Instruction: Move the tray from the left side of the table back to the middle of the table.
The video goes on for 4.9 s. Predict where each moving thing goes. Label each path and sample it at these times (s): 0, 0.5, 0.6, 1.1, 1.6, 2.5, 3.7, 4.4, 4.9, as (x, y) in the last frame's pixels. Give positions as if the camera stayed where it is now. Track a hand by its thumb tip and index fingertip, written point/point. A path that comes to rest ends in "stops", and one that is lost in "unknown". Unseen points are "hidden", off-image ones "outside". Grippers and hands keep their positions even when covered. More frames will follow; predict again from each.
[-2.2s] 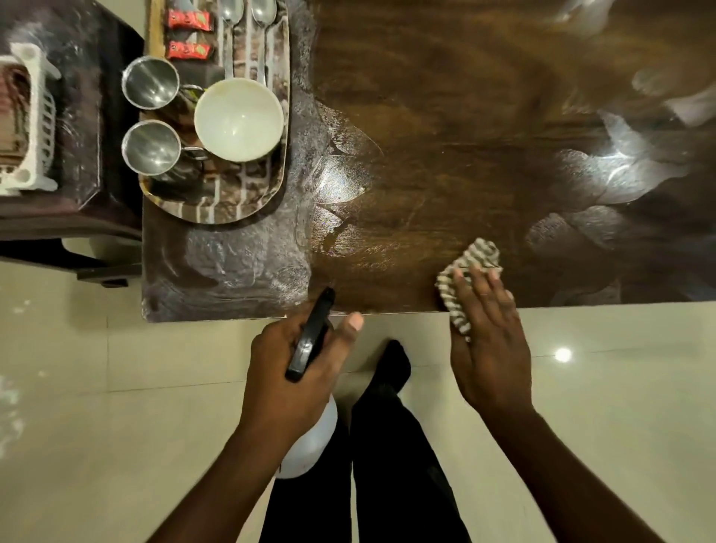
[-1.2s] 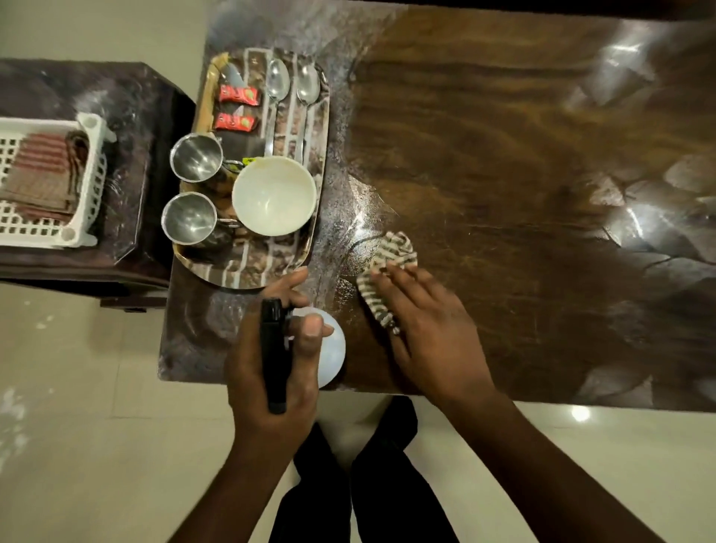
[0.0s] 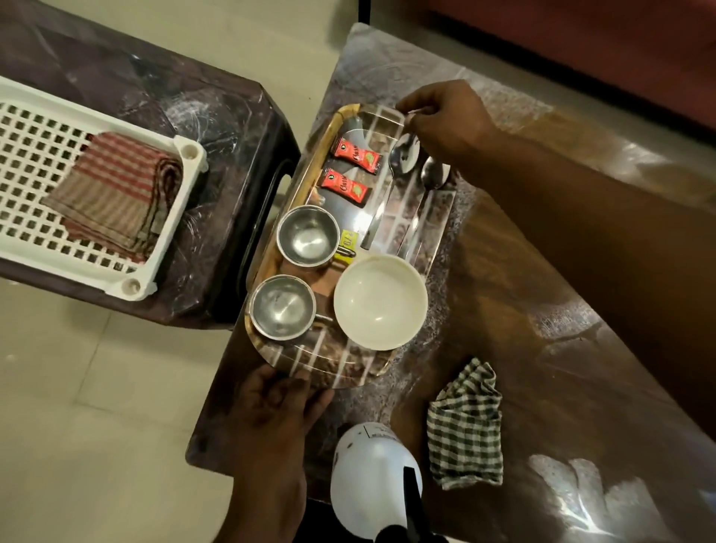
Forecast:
patterned serving tray with dishes: (351, 244) (378, 246) (410, 247) hidden hidden outside (705, 355) (691, 354) (696, 356)
left hand: (304, 378)/(294, 362) (249, 395)/(237, 360) (207, 400)/(199, 352) unknown
right hand: (415, 122)/(396, 111) (523, 106)/(509, 90) (622, 98)/(606, 80) unknown

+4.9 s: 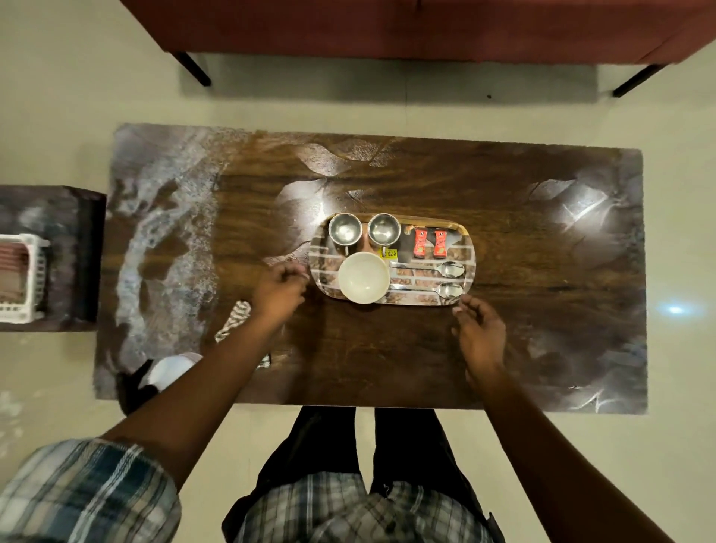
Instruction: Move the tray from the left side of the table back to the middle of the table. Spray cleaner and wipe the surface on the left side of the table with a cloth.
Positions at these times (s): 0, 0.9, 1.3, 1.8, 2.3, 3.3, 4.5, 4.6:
white spray bottle with black nozzle: (166, 375) (166, 375) (166, 375) (166, 375) (164, 319) (166, 276) (129, 276) (127, 276)
green and white checked cloth: (239, 327) (239, 327) (239, 327) (238, 338) (244, 302) (284, 138) (148, 157) (130, 189)
left hand: (302, 280)/(304, 274) (41, 425)/(39, 414) (97, 449)/(85, 387) (166, 386)/(156, 347) (145, 260)/(157, 277) (159, 203)/(160, 230) (108, 197)/(108, 233) (105, 198)/(107, 231)
right hand: (454, 313)/(457, 302) (259, 439)/(252, 418) (191, 409)/(197, 382) (213, 371)/(219, 332) (235, 324)/(231, 293) (252, 152)/(266, 128) (133, 184)/(126, 157) (138, 206)/(120, 187)

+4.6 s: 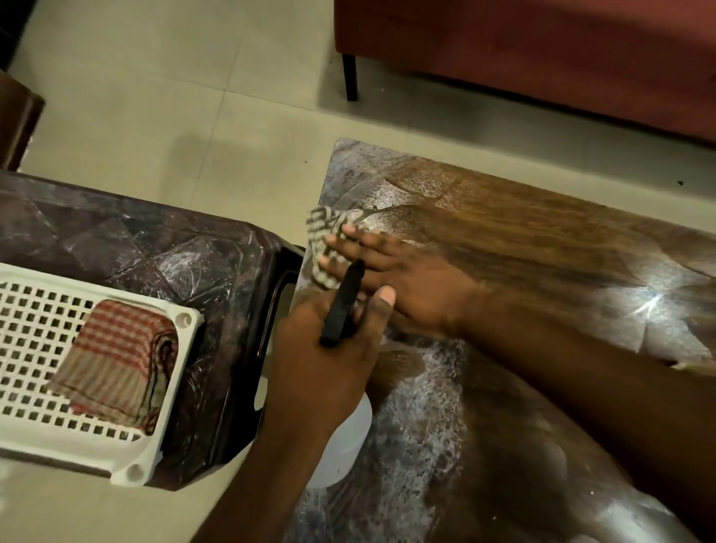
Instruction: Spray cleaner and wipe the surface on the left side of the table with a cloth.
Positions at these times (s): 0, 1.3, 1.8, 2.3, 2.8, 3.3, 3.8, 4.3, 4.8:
white spray bottle with black nozzle: (338, 414) (306, 511) outside outside outside outside outside outside outside
green and white checked cloth: (333, 241) (444, 214) (545, 263) (491, 314) (359, 348) (282, 418) (284, 386) (420, 369) (496, 447)
left hand: (387, 289)/(357, 344) (375, 394)/(341, 426) (395, 474)/(349, 496) (394, 483)/(360, 516) (356, 504)/outside (320, 515)/(297, 536) (312, 535)/outside outside outside
right hand: (368, 282)/(340, 244) (427, 260)/(431, 210) (509, 308)/(521, 263) (498, 381)/(487, 330) (409, 386)/(378, 346) (356, 476)/(303, 465) (325, 461)/(279, 431) (407, 461)/(411, 397) (453, 541)/(470, 481)

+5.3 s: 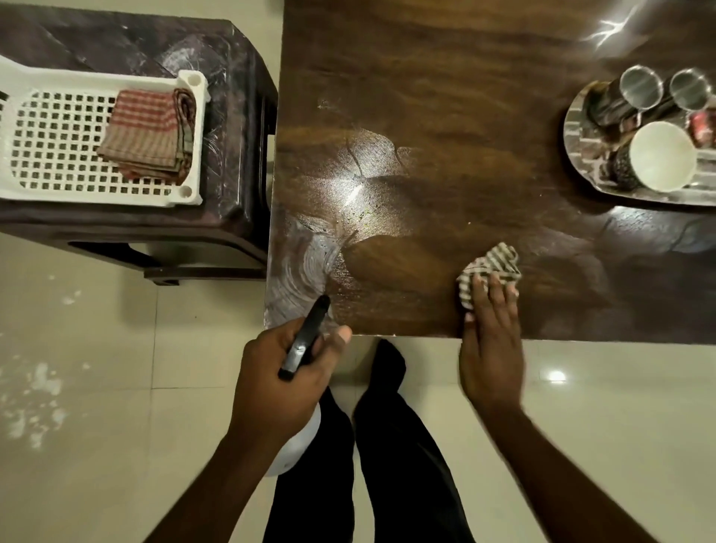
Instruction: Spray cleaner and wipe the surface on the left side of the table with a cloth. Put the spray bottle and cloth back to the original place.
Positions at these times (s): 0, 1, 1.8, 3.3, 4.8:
white spray bottle with black nozzle: (294, 421) (263, 444) (188, 492) hidden outside
green and white checked cloth: (489, 275) (263, 299) (378, 355) hidden (123, 114)
left hand: (344, 331)/(314, 365) (293, 340)/(285, 357) (180, 386)/(215, 393) unknown
right hand: (474, 317)/(482, 276) (295, 343)/(258, 323) (405, 366)/(373, 327) unknown

